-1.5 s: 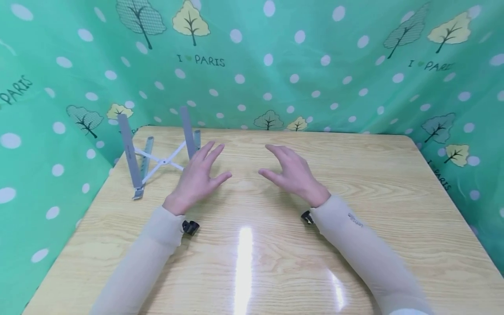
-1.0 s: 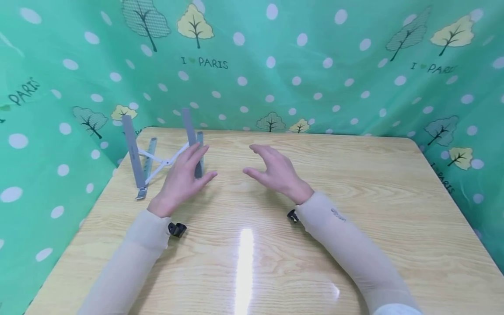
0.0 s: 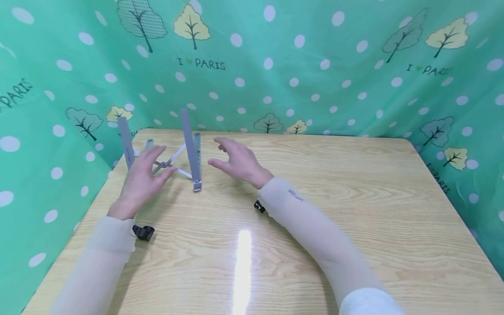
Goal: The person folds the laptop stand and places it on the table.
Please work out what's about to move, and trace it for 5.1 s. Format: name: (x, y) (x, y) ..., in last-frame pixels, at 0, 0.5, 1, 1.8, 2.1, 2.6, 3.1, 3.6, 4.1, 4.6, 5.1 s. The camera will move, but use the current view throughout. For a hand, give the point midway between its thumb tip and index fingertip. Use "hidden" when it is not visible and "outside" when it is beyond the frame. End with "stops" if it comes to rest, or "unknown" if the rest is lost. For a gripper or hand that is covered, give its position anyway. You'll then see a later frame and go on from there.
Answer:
gray folding laptop stand: (165, 164) (165, 164) (165, 164) (163, 164) (164, 164) (167, 164) (173, 165) (180, 165) (188, 166) (195, 166) (202, 166)
left hand: (165, 158) (141, 155) (123, 151) (120, 155) (120, 155) (125, 155) (130, 153) (138, 155) (146, 155) (153, 156) (161, 156)
right hand: (207, 149) (194, 148) (186, 144) (187, 145) (187, 144) (190, 144) (197, 144) (205, 145) (213, 145) (219, 146) (226, 146)

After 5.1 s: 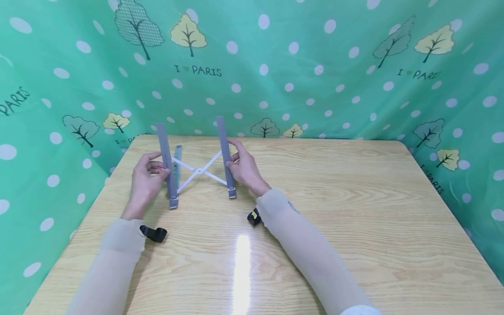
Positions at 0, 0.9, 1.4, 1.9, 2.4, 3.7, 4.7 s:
gray folding laptop stand: (199, 171) (211, 170) (219, 169) (227, 170) (234, 170) (249, 171) (259, 172)
left hand: (158, 161) (174, 159) (181, 160) (190, 159) (198, 159) (213, 159) (225, 160)
right hand: (224, 151) (237, 150) (245, 151) (253, 151) (262, 152) (277, 154) (289, 156)

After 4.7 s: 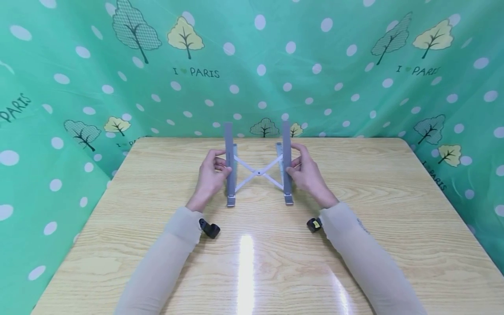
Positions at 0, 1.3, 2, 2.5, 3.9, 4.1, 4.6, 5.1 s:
left hand: (224, 161) (227, 161) (228, 162) (227, 162) (235, 164) (238, 165) (242, 166) (245, 167)
right hand: (288, 155) (293, 157) (293, 158) (292, 158) (286, 160) (284, 161) (280, 162) (278, 163)

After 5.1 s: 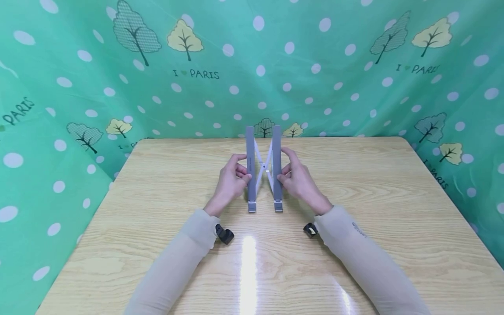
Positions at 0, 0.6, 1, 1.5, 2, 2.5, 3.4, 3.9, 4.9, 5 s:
left hand: (245, 167) (251, 167) (254, 168) (256, 168) (256, 168) (255, 168) (255, 170) (254, 194) (248, 192) (247, 191)
right hand: (278, 162) (275, 163) (271, 163) (270, 164) (270, 164) (271, 165) (274, 163) (277, 140) stops

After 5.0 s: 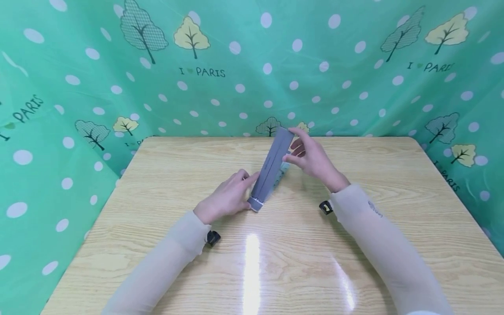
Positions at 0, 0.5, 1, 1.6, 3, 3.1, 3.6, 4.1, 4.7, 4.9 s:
gray folding laptop stand: (272, 171) (273, 172) (272, 172) (273, 173) (275, 175) (275, 175) (275, 175) (274, 178) (273, 182) (272, 182)
left hand: (252, 191) (248, 187) (247, 198) (245, 196) (232, 188) (232, 188) (232, 186) (233, 177) stops
right hand: (283, 143) (286, 147) (286, 143) (287, 144) (297, 150) (297, 150) (296, 153) (294, 162) (288, 169) (291, 164)

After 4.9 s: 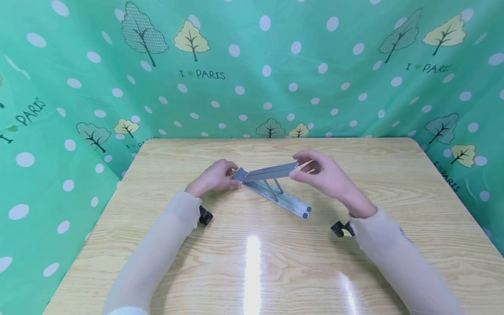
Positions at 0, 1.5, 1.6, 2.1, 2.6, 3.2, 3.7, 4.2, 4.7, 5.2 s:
gray folding laptop stand: (272, 183) (270, 195) (270, 196) (270, 198) (270, 198) (271, 201) stops
left hand: (236, 177) (247, 174) (249, 174) (251, 173) (251, 176) (259, 175) (261, 175) (256, 176) (257, 194) (261, 198)
right hand: (290, 165) (276, 188) (276, 188) (277, 190) (280, 189) (278, 194) (278, 194) (282, 192) (287, 190) (283, 194)

